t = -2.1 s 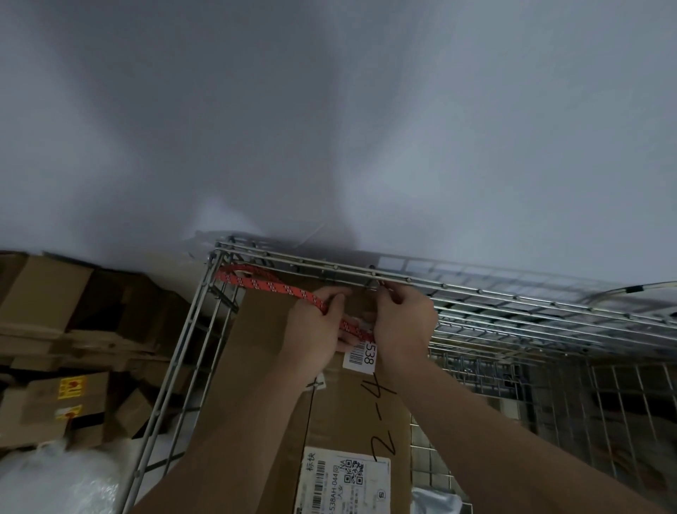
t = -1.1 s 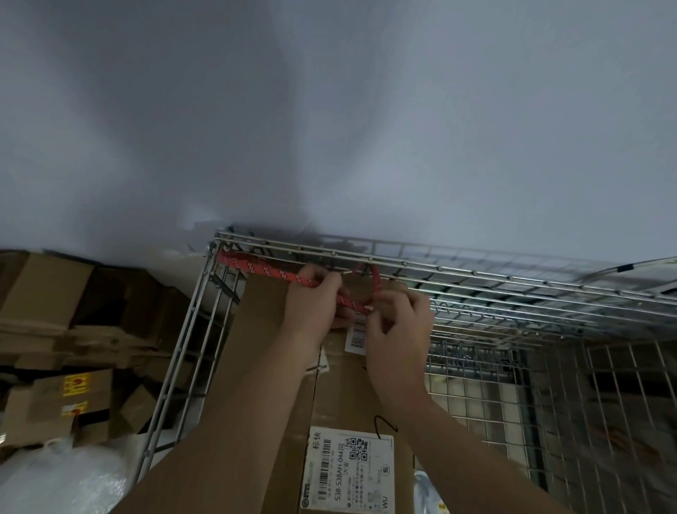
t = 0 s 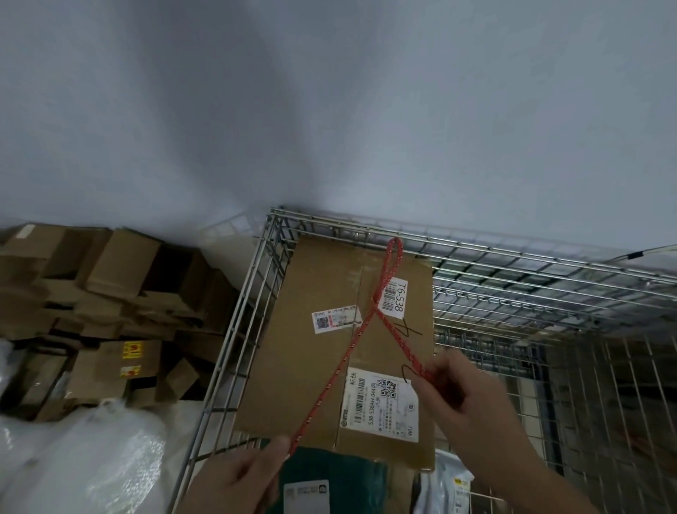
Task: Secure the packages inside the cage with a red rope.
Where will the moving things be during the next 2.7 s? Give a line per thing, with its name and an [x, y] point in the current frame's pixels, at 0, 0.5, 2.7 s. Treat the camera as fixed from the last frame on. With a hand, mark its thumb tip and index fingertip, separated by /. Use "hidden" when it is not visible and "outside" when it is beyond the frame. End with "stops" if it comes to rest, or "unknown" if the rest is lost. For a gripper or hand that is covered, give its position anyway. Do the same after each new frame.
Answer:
red patterned rope: [376, 308] [389, 298] [353, 357]
left hand: [297, 423]/[282, 499] [390, 433]/[404, 422] [310, 456]/[317, 450]
right hand: [414, 383]/[421, 388] [358, 397]/[364, 393] [393, 513]/outside

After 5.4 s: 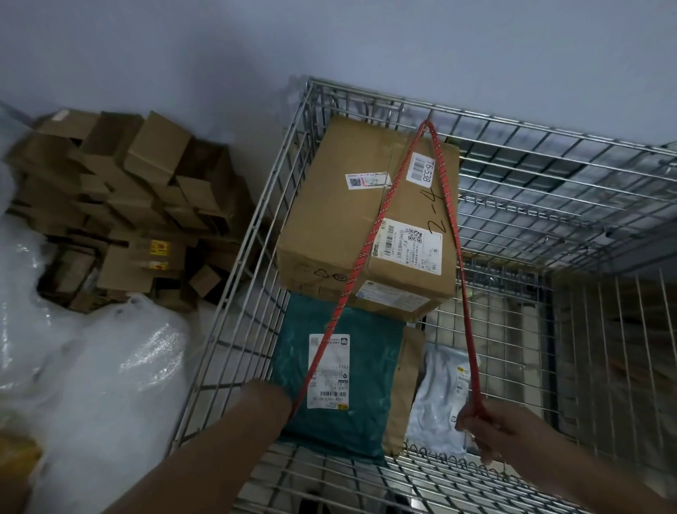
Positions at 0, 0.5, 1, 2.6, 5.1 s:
red patterned rope: [370, 242] [370, 248] [373, 252] [365, 257] [373, 267]
right hand: [468, 427]/[465, 440] [472, 439]/[456, 443] [463, 440]/[450, 448] [452, 440]/[453, 449] [405, 434]/[400, 435]

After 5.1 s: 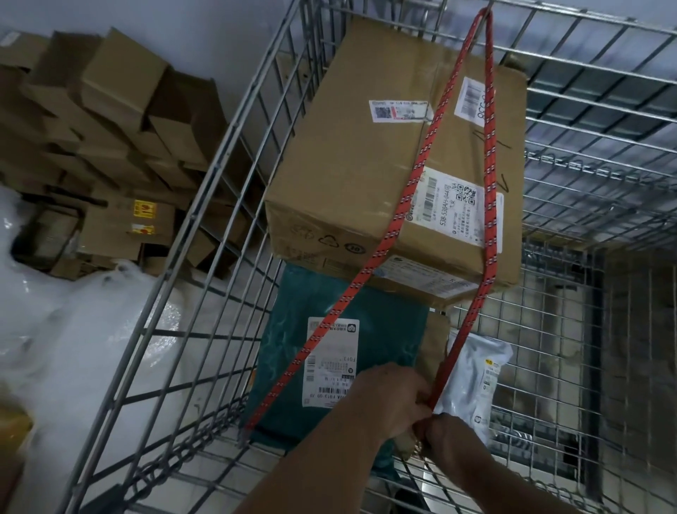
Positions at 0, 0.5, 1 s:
red patterned rope: [391, 235] [375, 238] [371, 232]
left hand: [435, 407]/[425, 412] [430, 407]/[424, 401] [418, 413]/[419, 403]

